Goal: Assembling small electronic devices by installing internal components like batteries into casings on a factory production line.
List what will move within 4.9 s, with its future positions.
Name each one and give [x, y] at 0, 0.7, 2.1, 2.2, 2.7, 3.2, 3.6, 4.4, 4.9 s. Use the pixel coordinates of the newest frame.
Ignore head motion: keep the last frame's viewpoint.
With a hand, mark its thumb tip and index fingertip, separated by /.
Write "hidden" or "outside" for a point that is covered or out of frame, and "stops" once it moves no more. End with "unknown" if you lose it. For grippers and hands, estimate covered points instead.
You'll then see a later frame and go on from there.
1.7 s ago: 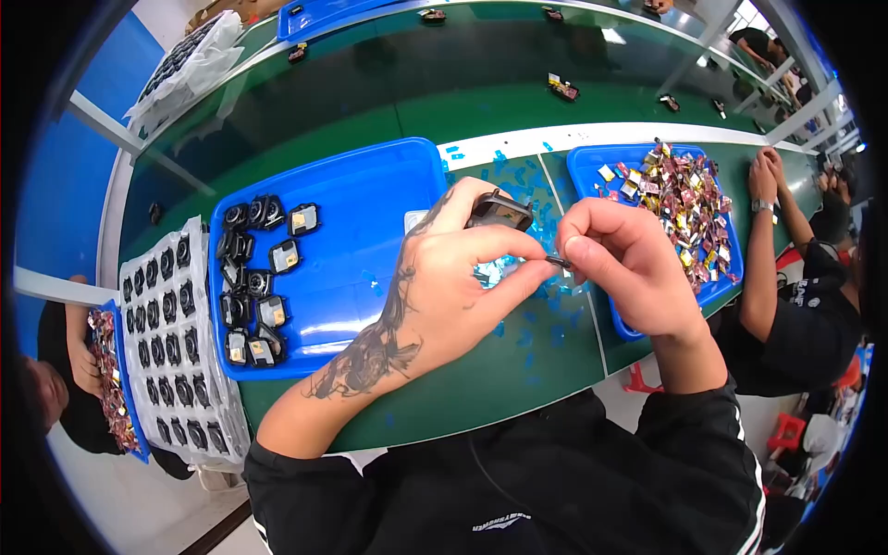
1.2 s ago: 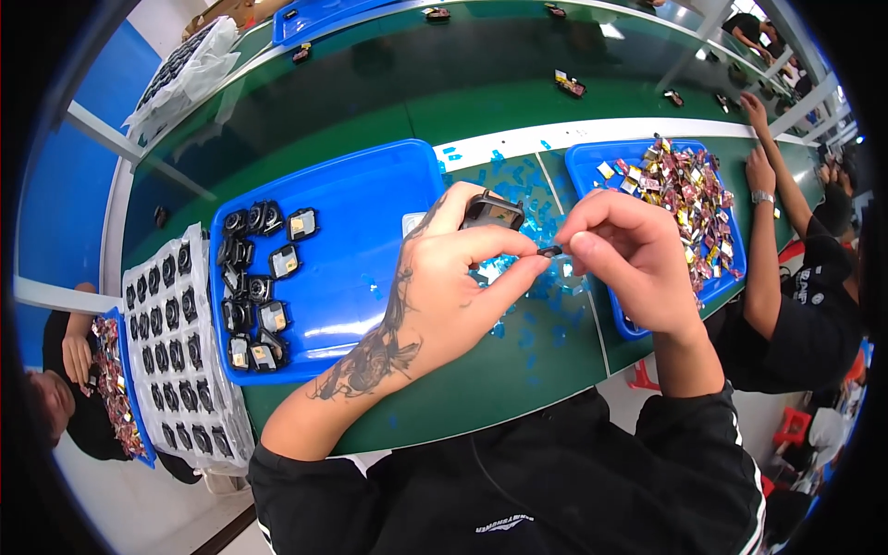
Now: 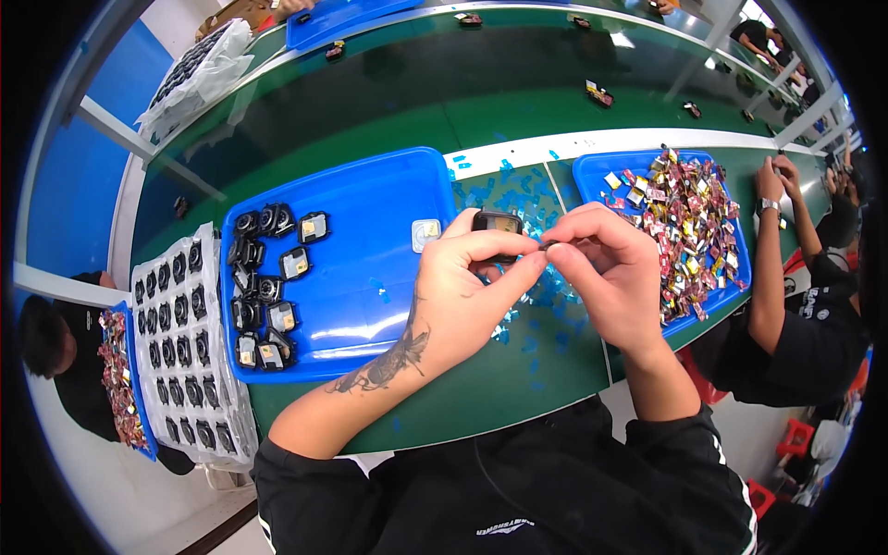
black watch casing: [497, 225] [529, 223] [531, 223] [538, 221] [534, 237] [538, 239] [541, 250] [491, 155] [519, 103]
red circuit board with battery: [534, 254] [533, 249] [553, 252] [554, 254] [559, 280] [557, 267] [549, 265] [497, 167] [510, 99]
black watch casing: [314, 228] [314, 228] [314, 228] [314, 228] [314, 228] [314, 228] [314, 228] [314, 228] [365, 225]
left hand: [538, 264]/[542, 248] [529, 261]/[527, 190] [534, 257]/[532, 181] [526, 266]/[546, 213] [533, 275]/[555, 249] [549, 285]/[558, 256] [541, 279]/[554, 214] [466, 212]/[451, 155] [366, 228]/[351, 219]
right hand: [558, 245]/[550, 236] [550, 243]/[550, 227] [567, 278]/[579, 233] [576, 262]/[581, 237] [578, 276]/[575, 264] [570, 273]/[592, 239] [561, 272]/[587, 225] [526, 160]/[521, 112] [504, 123]/[513, 109]

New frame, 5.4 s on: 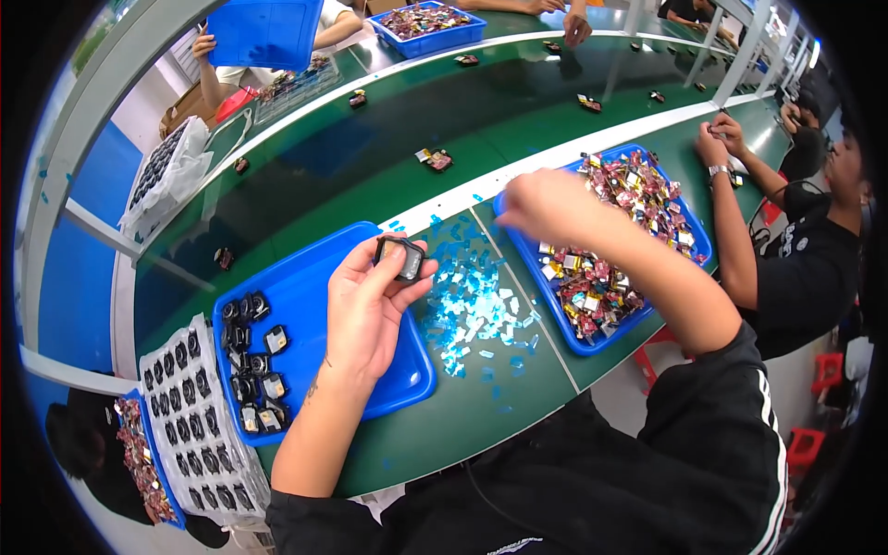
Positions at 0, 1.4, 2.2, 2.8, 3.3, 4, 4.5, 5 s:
black watch casing: [400, 258] [435, 292] [431, 299] [427, 283] [454, 282] [468, 295] [450, 289] [447, 295]
red circuit board with battery: hidden [479, 320] [469, 314] [474, 289] [458, 308] [465, 331] [474, 302] [483, 323]
left hand: [399, 247]/[405, 237] [488, 329]/[482, 312] [478, 316]/[474, 308] [452, 305]/[465, 270] [465, 311]/[454, 248] [469, 319]/[469, 261] [457, 306]/[459, 256] [469, 322]/[478, 300]
right hand: [503, 225]/[517, 218] [503, 298]/[500, 295] [501, 292]/[488, 275] [501, 288]/[487, 269] [477, 291]/[472, 282] [485, 302]/[499, 292] [490, 317]/[493, 284] [508, 311]/[508, 297]

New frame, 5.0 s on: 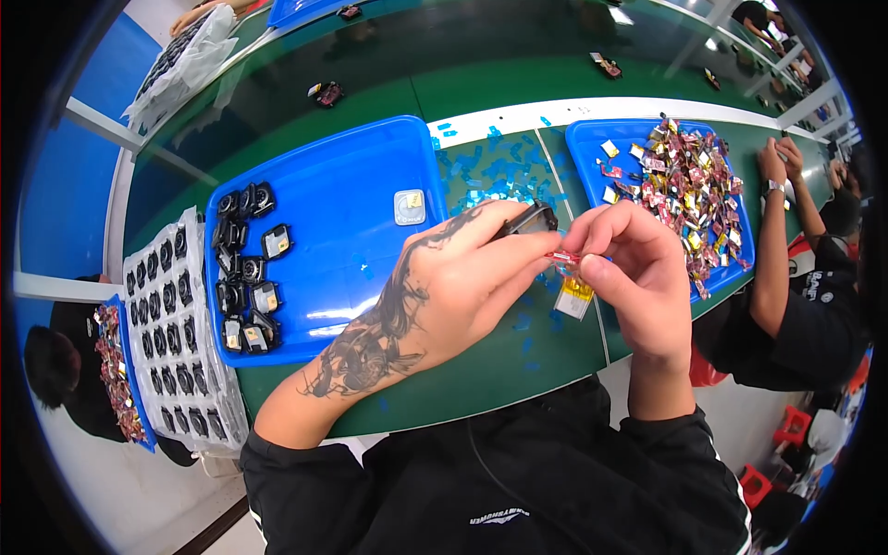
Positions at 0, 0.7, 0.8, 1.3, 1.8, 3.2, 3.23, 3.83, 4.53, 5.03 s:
black watch casing: [527, 221] [531, 239] [535, 240] [525, 230] [519, 69] [545, 51] stops
red circuit board with battery: [569, 268] [556, 251] [558, 255] [550, 235] [515, 61] [547, 46] stops
black watch casing: [276, 241] [276, 241] [276, 241] [276, 241] [276, 241] [469, 222] [469, 222] [447, 203] [524, 244] [503, 237]
red circuit board with battery: hidden hidden hidden hidden hidden hidden hidden [632, 152] [562, 257] [540, 239]
left hand: [529, 261]/[550, 236] [542, 275]/[541, 221] [543, 274]/[536, 213] [533, 256]/[517, 202] outside [476, 210]/[480, 204] [477, 213]/[481, 212] [464, 182]/[469, 165] [560, 288]/[557, 248] [533, 245]/[529, 239]
right hand: [583, 258]/[586, 242] [563, 256]/[592, 211] [564, 259]/[592, 210] [548, 244]/[571, 190] [523, 72]/[524, 55] [508, 242]/[506, 171] [530, 232]/[536, 171] [644, 160]/[646, 157] [584, 229]/[585, 220] [566, 252]/[567, 243]

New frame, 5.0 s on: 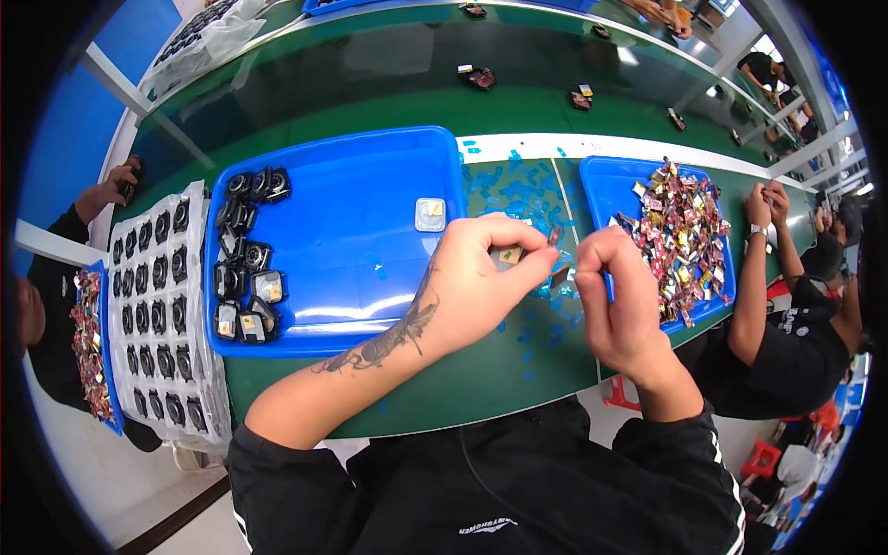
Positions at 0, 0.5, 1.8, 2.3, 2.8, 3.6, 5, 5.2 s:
black watch casing: [509, 255] [515, 277] [565, 237] [567, 244] [560, 238] [549, 267] [524, 232] [431, 254]
red circuit board with battery: [558, 258] [587, 282] [576, 261] [579, 270] [586, 271] [591, 284] [521, 237] [383, 285]
left hand: [552, 262]/[547, 257] [559, 279]/[565, 277] [557, 271]/[571, 209] [559, 275]/[570, 215] [539, 249]/[553, 201] [548, 294]/[567, 272] [527, 255]/[530, 196] [544, 232]/[554, 163]
right hand: [579, 271]/[584, 263] [577, 279]/[569, 261] [569, 263]/[574, 252] [564, 268]/[574, 262] [580, 263]/[604, 235] [590, 272]/[594, 275] [546, 256]/[564, 213] [575, 220]/[590, 165]

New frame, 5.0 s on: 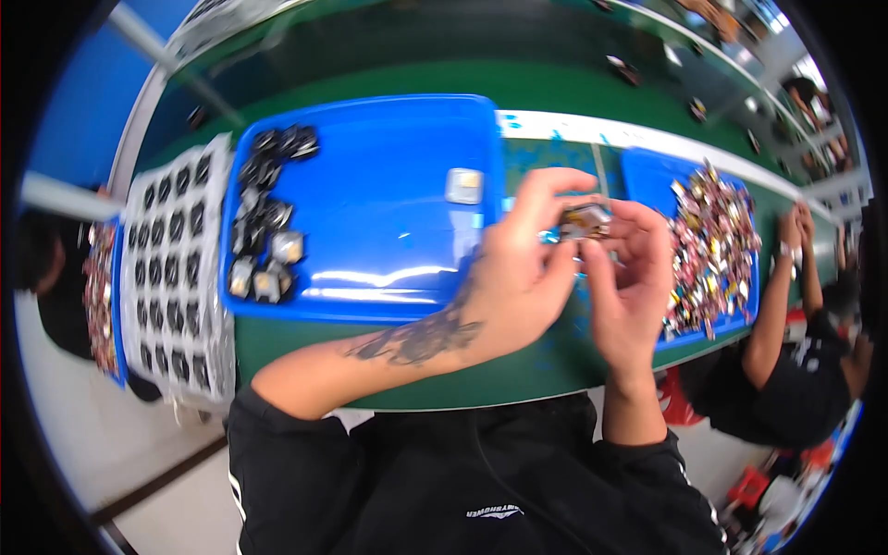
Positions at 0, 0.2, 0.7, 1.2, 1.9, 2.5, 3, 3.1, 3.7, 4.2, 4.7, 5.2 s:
black watch casing: [583, 219] [436, 246] [575, 79] [717, 120] stops
red circuit board with battery: [587, 223] [427, 262] [568, 71] [716, 116] stops
black watch casing: [287, 247] [287, 247] [287, 246] [287, 246] [547, 192] [560, 220] [580, 278] [572, 274] [563, 246] [565, 264] [566, 252] [562, 252]
red circuit board with battery: hidden hidden hidden hidden [675, 300] [706, 279] [629, 272] [620, 272] [609, 277] [605, 289] [612, 276] [604, 264]
left hand: [570, 244]/[582, 182] [592, 222]/[613, 152] [312, 234]/[288, 193] [279, 265]/[266, 227] [555, 189]/[550, 174] [575, 237]/[577, 197] [575, 288]/[622, 268] [571, 280]/[612, 266] [598, 293]/[601, 278] [593, 307]/[592, 284] [596, 295]/[600, 276] [588, 288]/[593, 275]
right hand: [587, 247]/[612, 205] [623, 214]/[646, 161] [576, 89]/[590, 73] [655, 116]/[658, 110] [679, 315]/[686, 297] [712, 281]/[712, 277] [652, 246]/[636, 247] [643, 245]/[626, 248] [640, 267]/[635, 261] [631, 268]/[633, 247] [617, 275]/[631, 261] [612, 263]/[630, 258]

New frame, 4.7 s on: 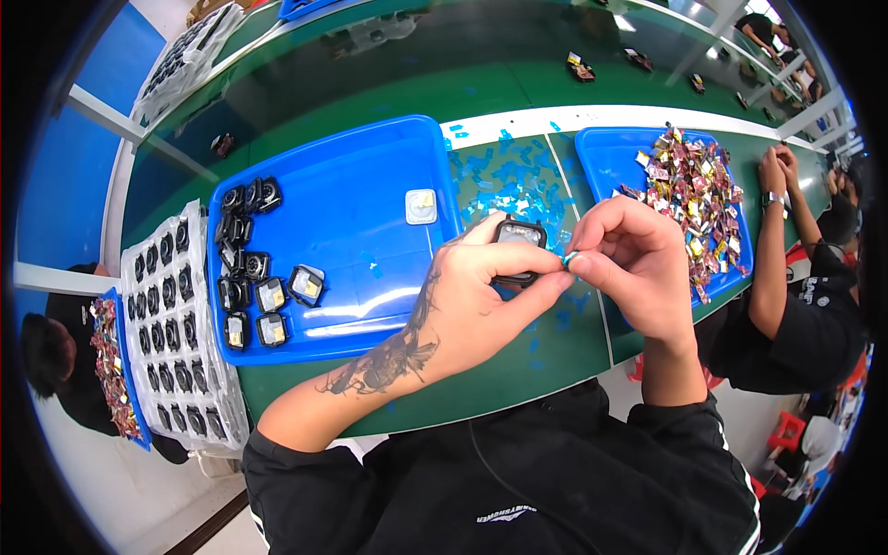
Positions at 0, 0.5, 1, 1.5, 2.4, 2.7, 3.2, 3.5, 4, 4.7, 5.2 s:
black watch casing: [518, 250] [516, 250] [515, 252] [496, 231] [497, 229] [509, 216] [540, 219] [540, 219] [541, 218] [542, 227] [560, 248]
red circuit board with battery: [568, 264] [558, 253] [566, 259] [599, 289] [547, 278] [532, 272] [536, 275] [535, 277] [534, 275] [544, 284] [550, 290]
left hand: [556, 286]/[556, 266] [549, 280]/[551, 266] [557, 278]/[555, 276] [510, 237]/[498, 180] [492, 199]/[504, 195] [511, 217]/[515, 196] [530, 252]/[535, 198] unknown
right hand: [571, 261]/[583, 244] [567, 250]/[582, 241] [582, 253]/[569, 228] [599, 252]/[594, 238] [554, 269]/[562, 256] [551, 262]/[558, 245] [551, 242]/[552, 224] [553, 241]/[557, 228] [549, 242]/[552, 230] [552, 249]/[560, 244] [557, 260]/[604, 254]

